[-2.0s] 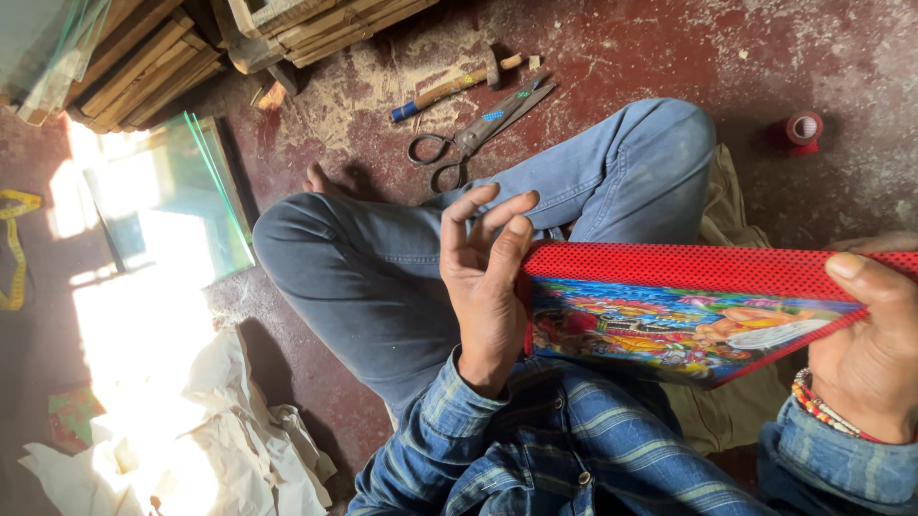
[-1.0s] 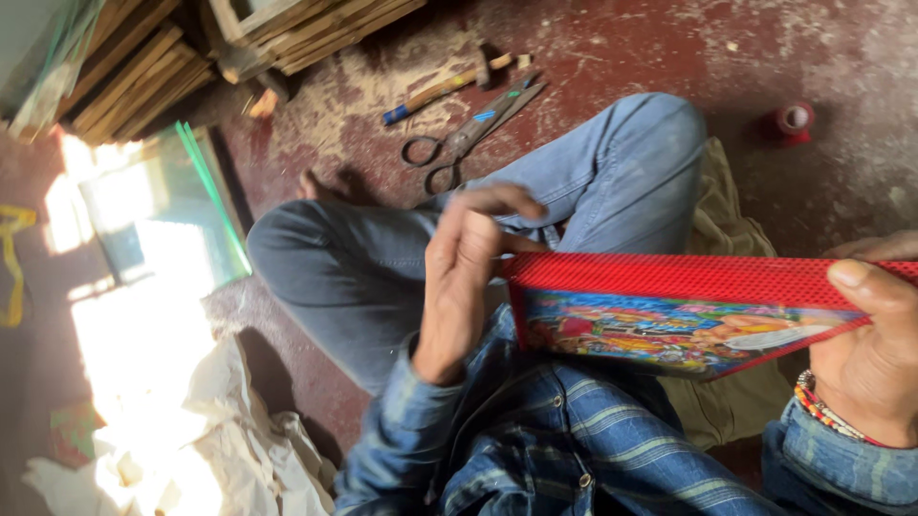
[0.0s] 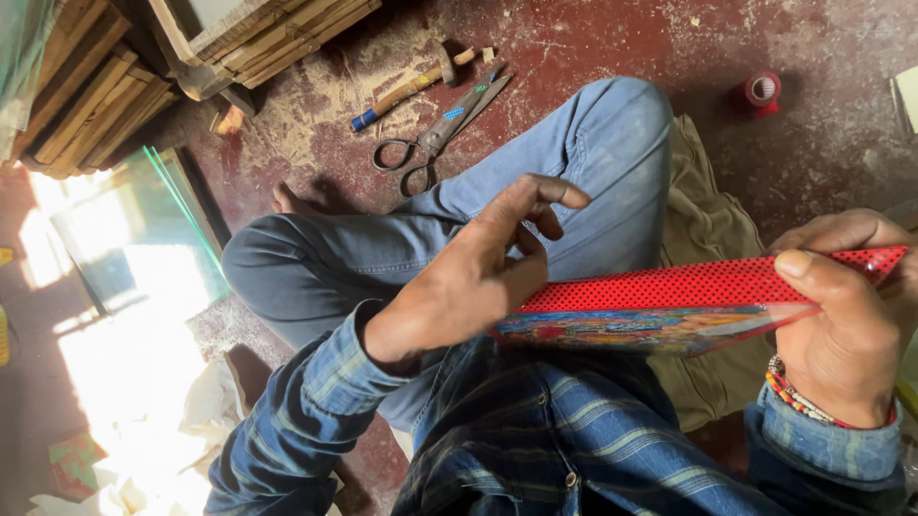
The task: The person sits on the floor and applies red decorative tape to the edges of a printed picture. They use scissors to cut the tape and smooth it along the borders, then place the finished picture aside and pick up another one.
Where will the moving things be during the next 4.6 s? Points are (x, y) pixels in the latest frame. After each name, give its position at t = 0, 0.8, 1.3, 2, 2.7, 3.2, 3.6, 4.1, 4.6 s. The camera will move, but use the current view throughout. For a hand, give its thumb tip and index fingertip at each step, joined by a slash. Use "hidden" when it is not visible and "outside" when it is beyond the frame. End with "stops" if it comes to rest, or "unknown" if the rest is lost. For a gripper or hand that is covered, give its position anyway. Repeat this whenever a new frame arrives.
colorful deity picture with red border: (660, 315) (666, 303) (662, 304) (644, 304) (688, 309) (687, 302) (696, 303) (730, 306) (710, 307)
left hand: (528, 276)/(576, 209) (614, 326)/(661, 262) (603, 304)/(657, 240) (534, 305)/(467, 278) (693, 293)/(736, 244) (749, 291)/(755, 184) (747, 285)/(807, 211) (760, 291)/(861, 156) (754, 296)/(836, 172)
right hand: (799, 270)/(812, 281) (782, 263)/(797, 267) (774, 263)/(790, 267) (777, 245)/(780, 258) (802, 250)/(797, 255) (763, 278)/(870, 235) (748, 288)/(857, 256) (906, 230)/(837, 177) (860, 220)/(795, 181)

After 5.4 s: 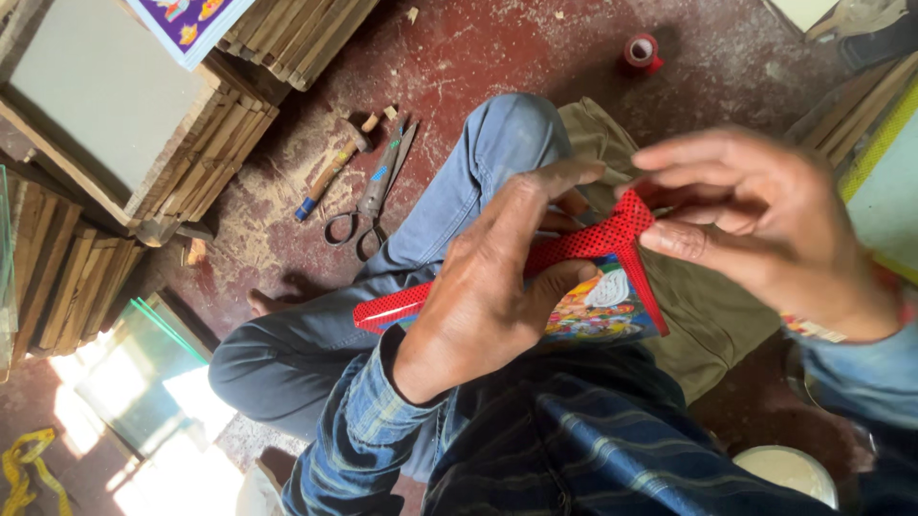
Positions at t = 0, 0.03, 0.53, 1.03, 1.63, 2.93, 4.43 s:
colorful deity picture with red border: (545, 307) (545, 307) (545, 309) (546, 310) (548, 304) (554, 303) (563, 293)
left hand: (594, 273)/(587, 168) (595, 272)/(587, 170) (598, 276)/(595, 177) (597, 273)/(591, 185) (595, 264)/(602, 172) (605, 268)/(612, 192) (593, 278)/(625, 208)
right hand: (657, 238)/(651, 166) (653, 239)/(657, 169) (652, 222)/(668, 190) (650, 213)/(657, 192) (701, 181)/(705, 148) (662, 206)/(673, 193) (648, 274)/(642, 215)

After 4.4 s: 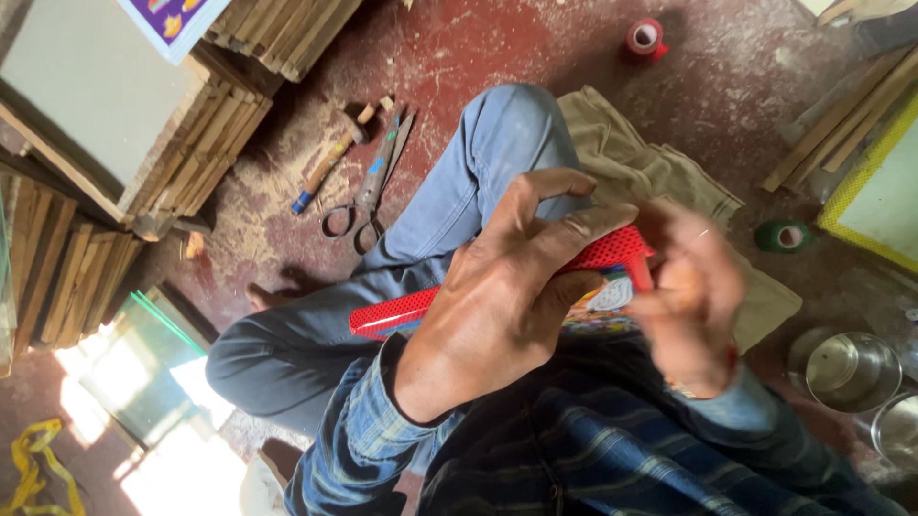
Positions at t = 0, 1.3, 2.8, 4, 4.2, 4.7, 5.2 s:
colorful deity picture with red border: (559, 301) (511, 309) (526, 280) (524, 231) (527, 229) (576, 229) (556, 230)
left hand: (591, 286)/(625, 215) (480, 332)/(485, 269) (388, 253)/(378, 228) (462, 360)/(469, 355) (429, 332)/(433, 331) (504, 296)/(503, 272) (492, 307)/(488, 293)
right hand: (648, 283)/(644, 220) (637, 223)/(626, 205) (637, 139)/(624, 118) (438, 120)/(427, 111) (456, 118)/(455, 103) (563, 98)/(577, 102) (643, 59)/outside

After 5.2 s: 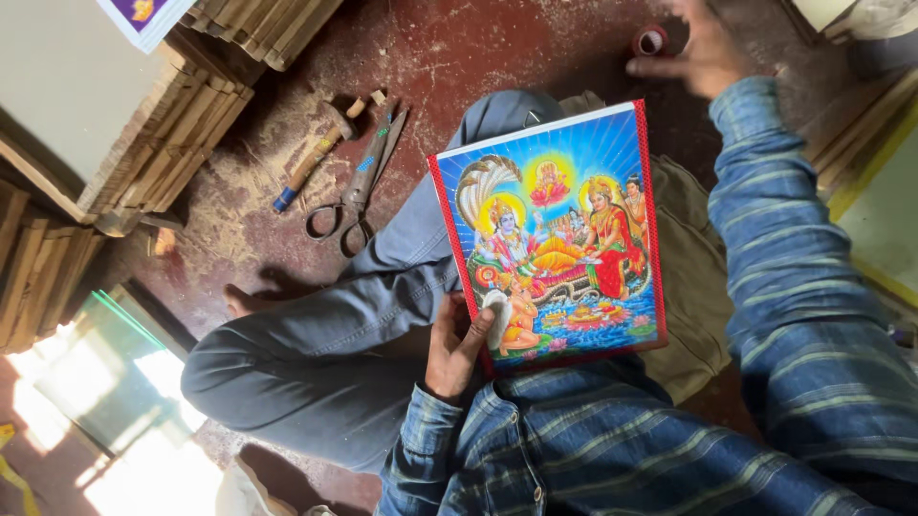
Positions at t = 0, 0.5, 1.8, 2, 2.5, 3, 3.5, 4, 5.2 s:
colorful deity picture with red border: (552, 241) (554, 243) (550, 260) stops
roll of red dotted tape: (650, 43) (623, 30) (412, 293) (415, 288) (403, 296) (388, 297) (405, 314) (414, 294) (362, 169)
left hand: (486, 318)/(481, 303) (463, 310)/(421, 262) (385, 295)/(423, 266) (391, 291)/(423, 265) (405, 292)/(411, 261) (406, 309)/(382, 263) (420, 337)/(385, 282) (419, 311)/(398, 278) (395, 174)/(377, 172)
right hand: (636, 73)/(661, 11) (653, 40)/outside (449, 275)/(419, 231) (449, 293)/(412, 252) (442, 277)/(431, 239) (460, 239)/(440, 227) (447, 281)/(421, 247) (469, 254)/(457, 226) (658, 100)/(720, 0)

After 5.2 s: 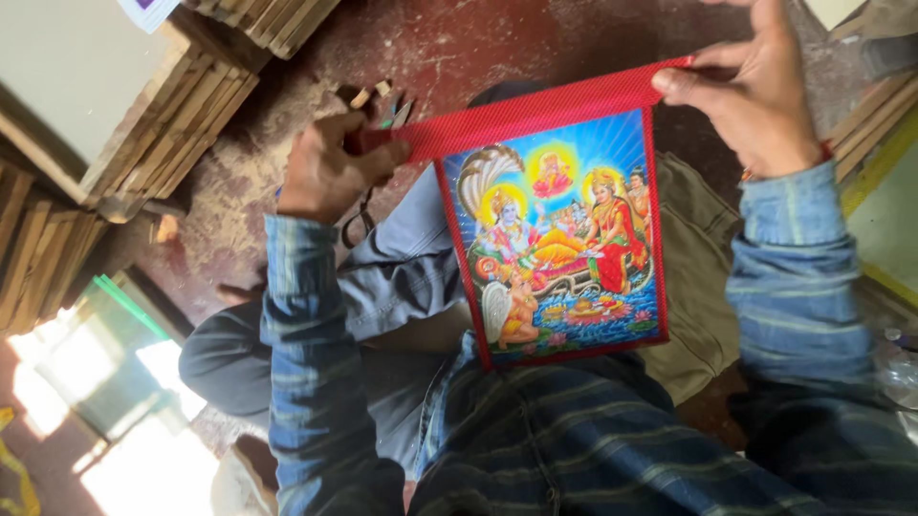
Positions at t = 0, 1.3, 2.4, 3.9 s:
roll of red dotted tape: (364, 143) (383, 139) stops
left hand: (397, 149)/(380, 148) (424, 147)/(396, 148) (423, 144)/(395, 144) (429, 148)/(397, 141)
right hand: (669, 73)/outside (659, 90)/(714, 22) (657, 84)/(702, 44) (676, 105)/(732, 24)

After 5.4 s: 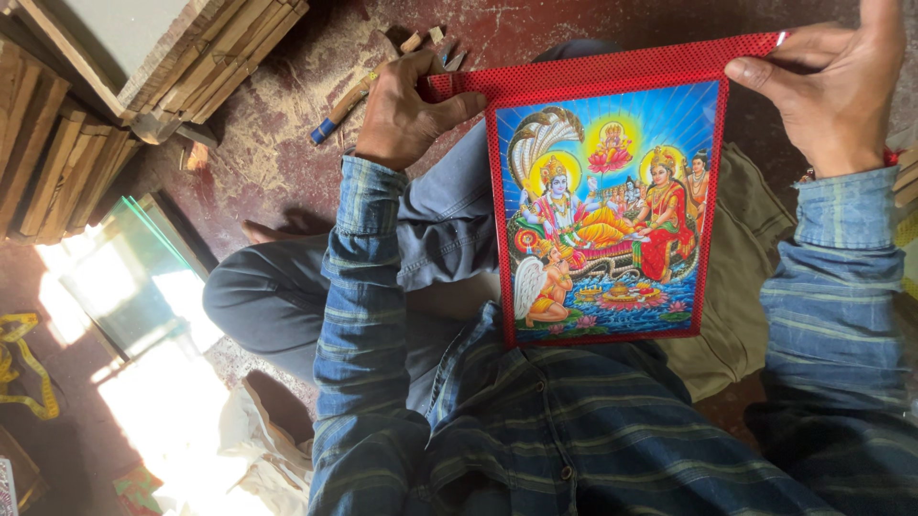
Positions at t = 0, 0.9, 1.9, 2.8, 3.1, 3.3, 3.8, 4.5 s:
colorful deity picture with red border: (604, 212) (596, 217) (589, 199) (583, 198) (583, 197) (614, 164) (595, 179) (603, 205)
roll of red dotted tape: (439, 89) (440, 98) (422, 138) (418, 146) (418, 136) (412, 138) (418, 132) (437, 103)
left hand: (485, 103)/(444, 99) (464, 112)/(442, 105) (457, 138)/(436, 136) (447, 148)/(420, 155) (446, 143)/(421, 146) (442, 148)/(433, 123) (444, 143)/(428, 131) (465, 114)/(439, 113)
right hand: (755, 85)/outside (727, 71)/outside unknown

